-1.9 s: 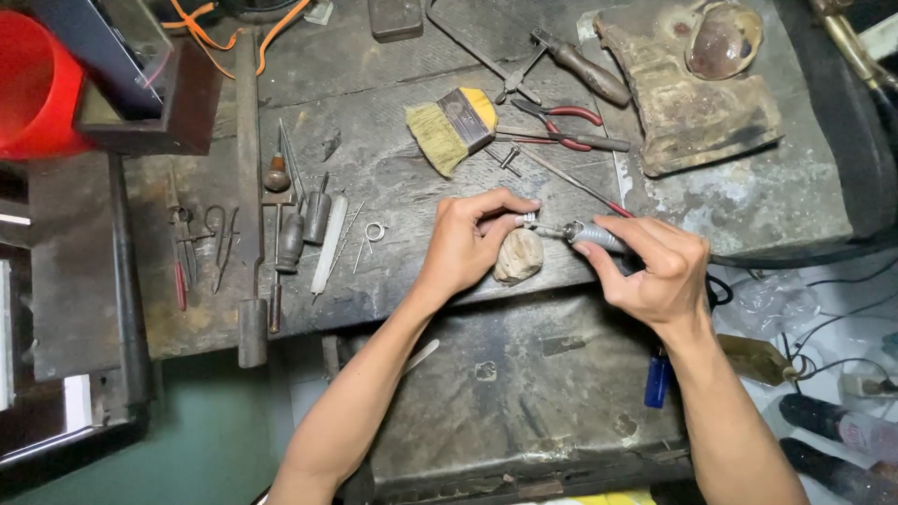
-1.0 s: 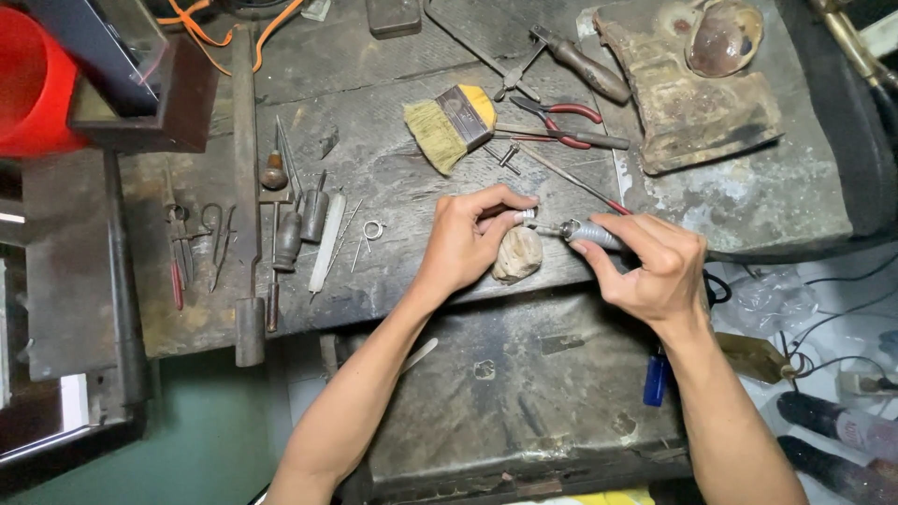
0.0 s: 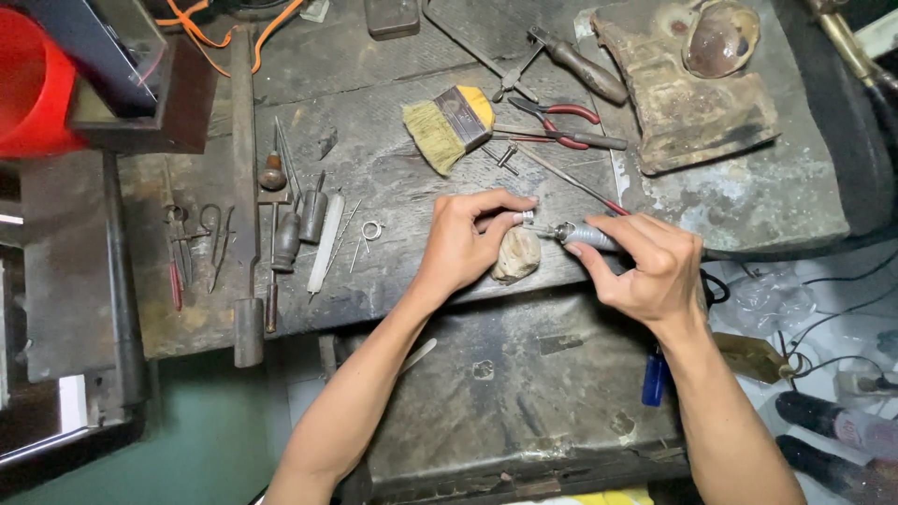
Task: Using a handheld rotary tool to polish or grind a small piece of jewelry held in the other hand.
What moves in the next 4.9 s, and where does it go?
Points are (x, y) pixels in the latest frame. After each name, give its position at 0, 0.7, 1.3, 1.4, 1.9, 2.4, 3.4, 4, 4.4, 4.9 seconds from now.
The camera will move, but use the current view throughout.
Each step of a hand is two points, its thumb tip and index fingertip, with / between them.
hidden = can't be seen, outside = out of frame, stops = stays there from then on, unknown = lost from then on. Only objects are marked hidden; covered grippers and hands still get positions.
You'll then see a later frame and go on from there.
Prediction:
small silver ring: (526, 216) (528, 216) (526, 216) (526, 215) (525, 215) (521, 212) (521, 205) (522, 210) (516, 203) (514, 202)
left hand: (517, 216)/(533, 203) (517, 216)/(531, 203) (517, 215)/(532, 204) (517, 214)/(532, 204) (516, 214)/(531, 203) (514, 213)/(526, 198) (521, 215)/(526, 193) (523, 215)/(526, 199) (522, 216)/(519, 186) (526, 214)/(521, 186)

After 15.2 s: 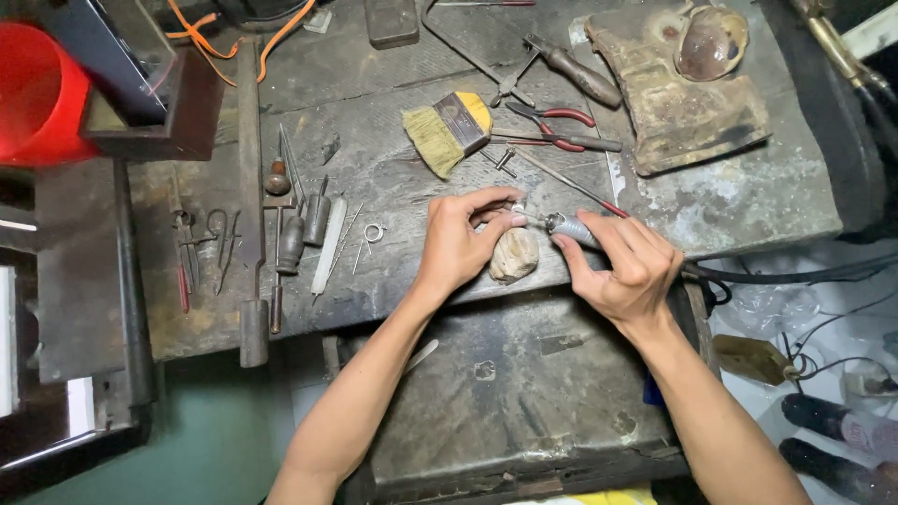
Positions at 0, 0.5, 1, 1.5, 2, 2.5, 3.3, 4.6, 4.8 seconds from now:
left hand: (521, 217)/(521, 190) (522, 217)/(521, 190) (522, 218)/(523, 191) (523, 219)/(524, 192) (519, 218)/(523, 190) (518, 218)/(517, 191) (521, 219)/(512, 208) (518, 214)/(508, 175) (519, 219)/(509, 180)
right hand: (556, 229)/(577, 213) (559, 226)/(581, 211) (557, 229)/(579, 213) (558, 230)/(578, 214) (559, 233)/(580, 217) (572, 227)/(597, 209) stops

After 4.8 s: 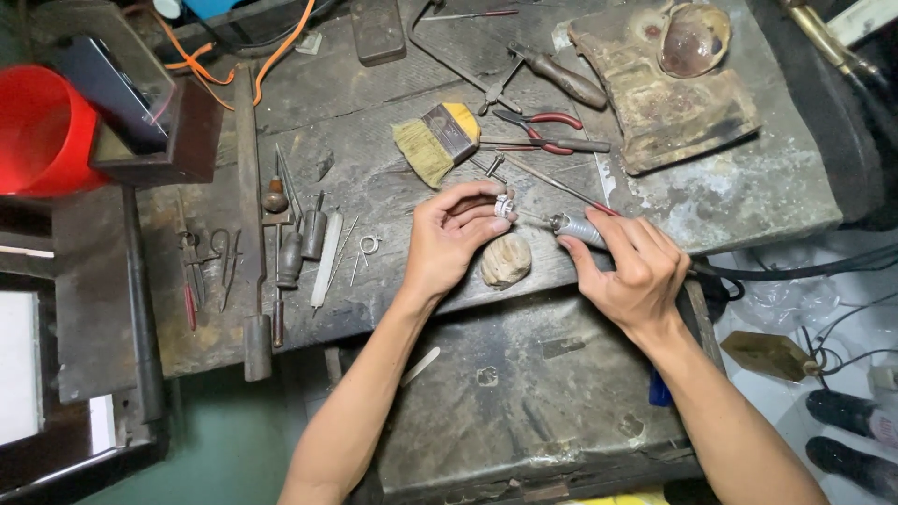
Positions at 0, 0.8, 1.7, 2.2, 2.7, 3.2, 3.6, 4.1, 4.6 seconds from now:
small silver ring: (505, 206) (515, 211) stops
left hand: (508, 224)/(497, 186) (512, 217)/(521, 193) (515, 221)/(525, 201) (513, 221)/(523, 201) (513, 221)/(522, 199) (515, 220)/(526, 201) (515, 221)/(528, 201) (514, 220)/(526, 199) (514, 220)/(520, 196)
right hand: (564, 232)/(588, 212) (551, 235)/(571, 218) (550, 231)/(570, 213) stops

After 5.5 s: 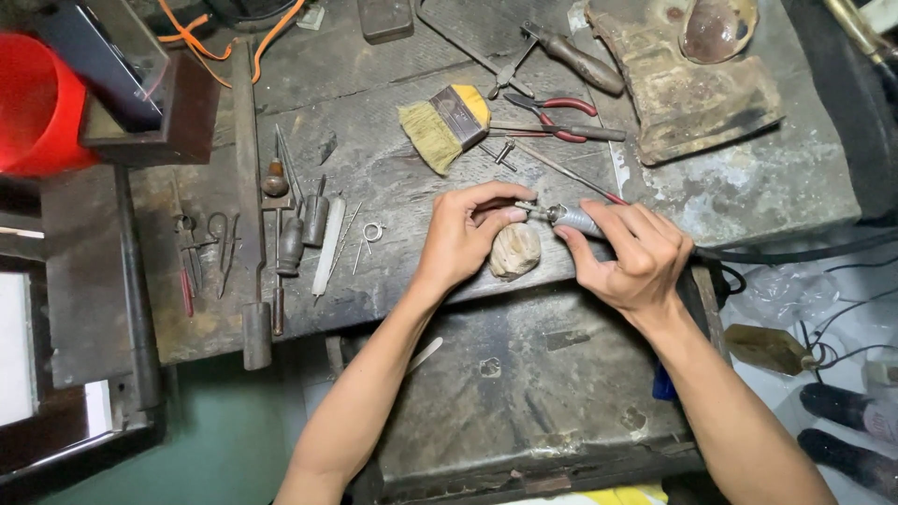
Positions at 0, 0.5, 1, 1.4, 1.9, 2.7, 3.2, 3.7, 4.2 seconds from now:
small silver ring: (528, 209) (527, 209) (527, 209) (525, 202) (516, 191) (518, 193) (523, 199) stops
left hand: (524, 212)/(533, 191) (525, 212)/(533, 193) (524, 211)/(534, 193) (522, 211)/(530, 182) (502, 194)/(520, 175) (521, 209)/(521, 176) (529, 210)/(528, 179) stops

